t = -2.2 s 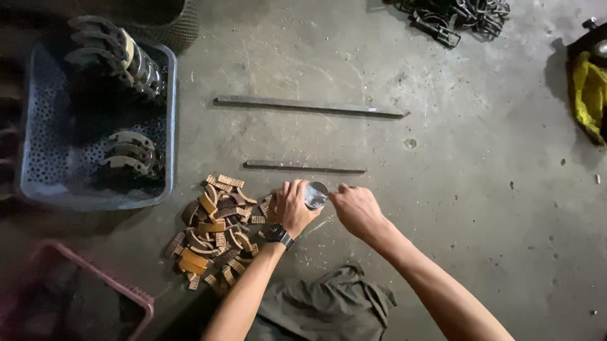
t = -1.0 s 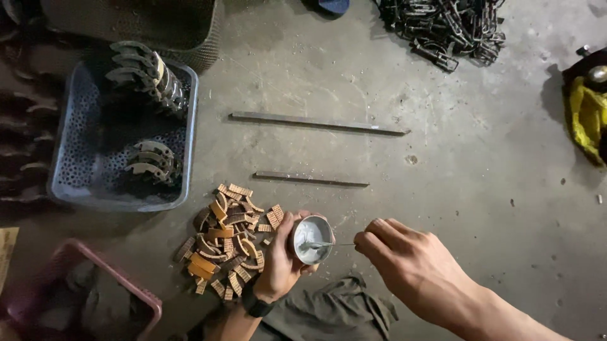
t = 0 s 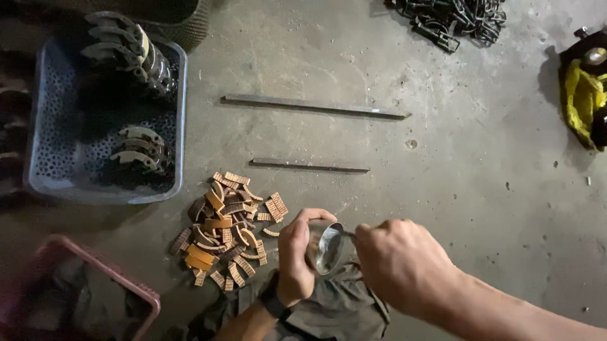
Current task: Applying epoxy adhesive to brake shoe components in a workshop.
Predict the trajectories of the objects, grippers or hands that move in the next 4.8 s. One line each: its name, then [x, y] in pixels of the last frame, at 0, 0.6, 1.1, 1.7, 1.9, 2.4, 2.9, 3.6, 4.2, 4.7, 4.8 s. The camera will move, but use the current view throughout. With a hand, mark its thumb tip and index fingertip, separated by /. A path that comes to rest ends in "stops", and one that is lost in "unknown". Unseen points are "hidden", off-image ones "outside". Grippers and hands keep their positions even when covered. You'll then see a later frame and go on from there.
small metal cup of epoxy: [325, 247] [325, 241] [314, 243] [317, 237] [312, 235] [322, 237] [323, 231] [312, 225] [307, 229] [313, 230] [315, 232]
flat metal spatula: [345, 234] [335, 251] [334, 245] [337, 238] [330, 241] [337, 231] [336, 220] [331, 219] [320, 246] [326, 233] [333, 223]
left hand: [300, 222]/[327, 220] [304, 211]/[335, 222] [299, 238]/[322, 217] [296, 219]/[322, 214] [295, 231]/[315, 213] [303, 210]/[328, 216] [301, 213]/[319, 208] [288, 217]/[306, 204] [291, 218]/[313, 207] [295, 206]/[322, 214] [297, 208]/[323, 215]
right hand: [367, 253]/[374, 247] [346, 271]/[353, 260] [347, 257]/[350, 266] [357, 250]/[359, 242] [339, 254]/[343, 266] [352, 244]/[352, 229] [350, 234]/[355, 237] [338, 236]/[339, 243] [336, 245]/[341, 254] [339, 252]/[343, 239] [346, 241]/[348, 230]

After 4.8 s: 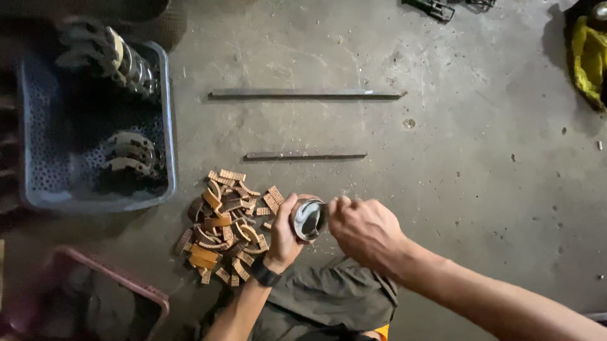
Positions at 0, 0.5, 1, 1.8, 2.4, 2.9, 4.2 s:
flat metal spatula: [323, 208] [312, 209] [311, 231] [312, 236] [324, 209] [317, 223] [312, 212]
left hand: [287, 196]/[314, 201] [284, 200]/[306, 196] [279, 205]/[299, 192] [284, 210]/[299, 196] [286, 200]/[309, 197] [286, 199]/[309, 198] [286, 194]/[311, 196]
right hand: [337, 226]/[339, 214] [329, 217]/[335, 216] [324, 231]/[328, 243] [322, 232]/[324, 244] [335, 224]/[340, 215] [329, 230]/[335, 230] [321, 236]/[329, 238]

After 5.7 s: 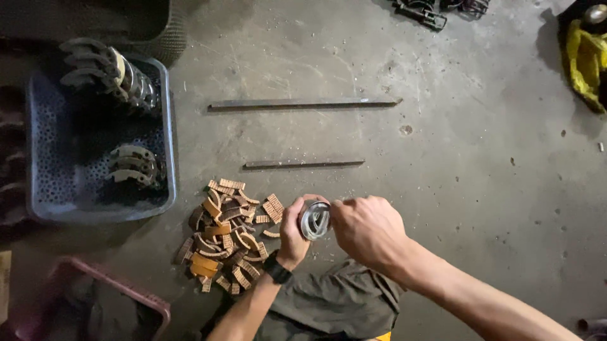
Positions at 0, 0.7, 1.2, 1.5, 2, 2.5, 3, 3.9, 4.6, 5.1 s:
small metal cup of epoxy: [315, 220] [310, 220] [312, 221] [301, 218] [307, 220] [308, 217] [305, 218] [300, 218] [299, 213] [307, 212]
flat metal spatula: [325, 208] [313, 231] [322, 212] [316, 230] [320, 212] [323, 207] [320, 226] [318, 226] [310, 229] [318, 203]
left hand: [296, 200]/[320, 202] [293, 202]/[314, 200] [296, 198]/[319, 201] [283, 207]/[302, 194] [288, 200]/[313, 201] [284, 203]/[305, 197] [287, 207]/[308, 201] [288, 210]/[300, 196] [283, 202]/[299, 190] [292, 191]/[314, 192]
right hand: [336, 230]/[340, 229] [327, 242]/[332, 241] [339, 228]/[339, 214] [329, 229]/[331, 241] [339, 230]/[340, 218] [331, 214]/[333, 218] [332, 227]/[337, 228] [326, 229]/[328, 240] [329, 222]/[326, 230] [330, 224]/[335, 214]

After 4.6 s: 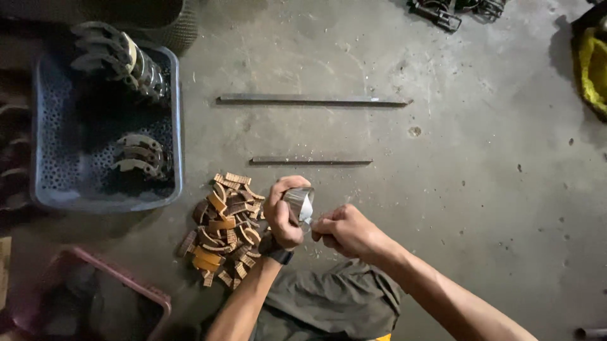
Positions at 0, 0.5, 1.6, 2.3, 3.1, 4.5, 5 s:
small metal cup of epoxy: [299, 206] [307, 205] [302, 199] [314, 208] [317, 199] [340, 194] [340, 194]
flat metal spatula: [310, 223] [318, 196] [305, 217] [325, 205] [330, 202] [356, 197] [346, 197]
curved metal brake shoe: [137, 165] [137, 165] [137, 165] [137, 165] [137, 165] [137, 165] [108, 163]
left hand: [284, 194]/[300, 182] [291, 183]/[314, 185] [286, 188]/[306, 180] [296, 190]/[318, 189] [296, 185]/[318, 186] [71, 188]/[58, 189] [127, 169]/[121, 173]
right hand: [329, 216]/[326, 223] [331, 217]/[335, 208] [321, 224]/[322, 228] [336, 222]/[343, 225] [348, 214]/[345, 209] [362, 206]/[368, 201] [354, 208]/[359, 201]

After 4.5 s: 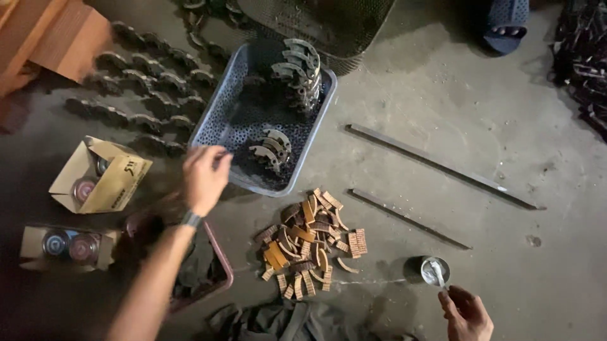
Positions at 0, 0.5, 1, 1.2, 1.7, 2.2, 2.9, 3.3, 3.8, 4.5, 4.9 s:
flat metal spatula: [440, 278] [432, 274] [481, 276] [492, 301] [447, 322] [454, 321] [464, 327] [455, 331] [443, 328] [447, 336] [458, 328]
curved metal brake shoe: [266, 154] [257, 148] [374, 249] [423, 269] [448, 294] [455, 307] [454, 302] [458, 304] [469, 311] [475, 313] [478, 325]
left hand: [232, 157]/[225, 153] [266, 158]/[260, 159] [368, 281]/[368, 269] [409, 299]/[405, 292] [426, 329]/[418, 312] [425, 340]/[426, 324] [423, 332]/[425, 317] [423, 333]/[424, 317] [426, 338]/[430, 323] [425, 337]/[424, 319] outside/[419, 331]
right hand: [443, 291]/[451, 290] [437, 290]/[445, 285] [487, 300]/[488, 292] [506, 326]/[490, 318] [469, 339]/[458, 336] [466, 338]/[475, 325] outside/[483, 329] outside outside outside outside

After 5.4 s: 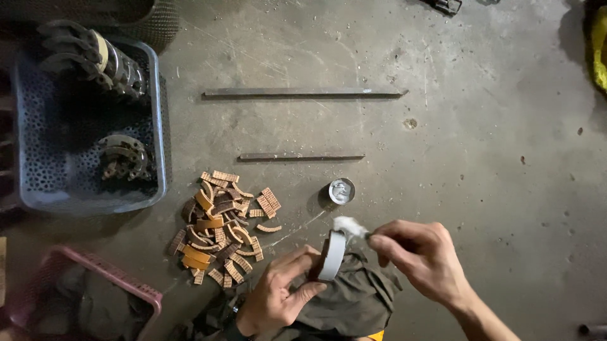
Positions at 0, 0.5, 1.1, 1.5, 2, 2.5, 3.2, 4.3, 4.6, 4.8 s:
flat metal spatula: [358, 230] [379, 183] [413, 211] [428, 187] [358, 190] [360, 192] [324, 201] [299, 206] [326, 176] [328, 176]
curved metal brake shoe: [333, 255] [343, 209] [396, 74] [391, 83] [391, 83] [391, 83] [391, 83] hidden hidden hidden
tan curved brake lining: [271, 199] [271, 199] [271, 199] [271, 199] [273, 201] [268, 183] [296, 203] [308, 256] [315, 226] [311, 228]
left hand: [322, 283]/[322, 274] [325, 245]/[328, 234] [382, 103]/[376, 102] [374, 111]/[365, 111] [260, 191]/[263, 189] [266, 197]/[263, 185] [296, 227]/[279, 219] [296, 229]/[310, 212] [307, 249]/[292, 223] [304, 246]/[290, 231]
right hand: [373, 240]/[375, 246] [379, 203]/[381, 197] [413, 226]/[412, 223] [426, 201]/[423, 199] [371, 205]/[374, 196] [368, 212]/[363, 206] [335, 220]/[331, 226] [321, 228]/[315, 212] [332, 207]/[330, 197] [337, 206]/[333, 200]

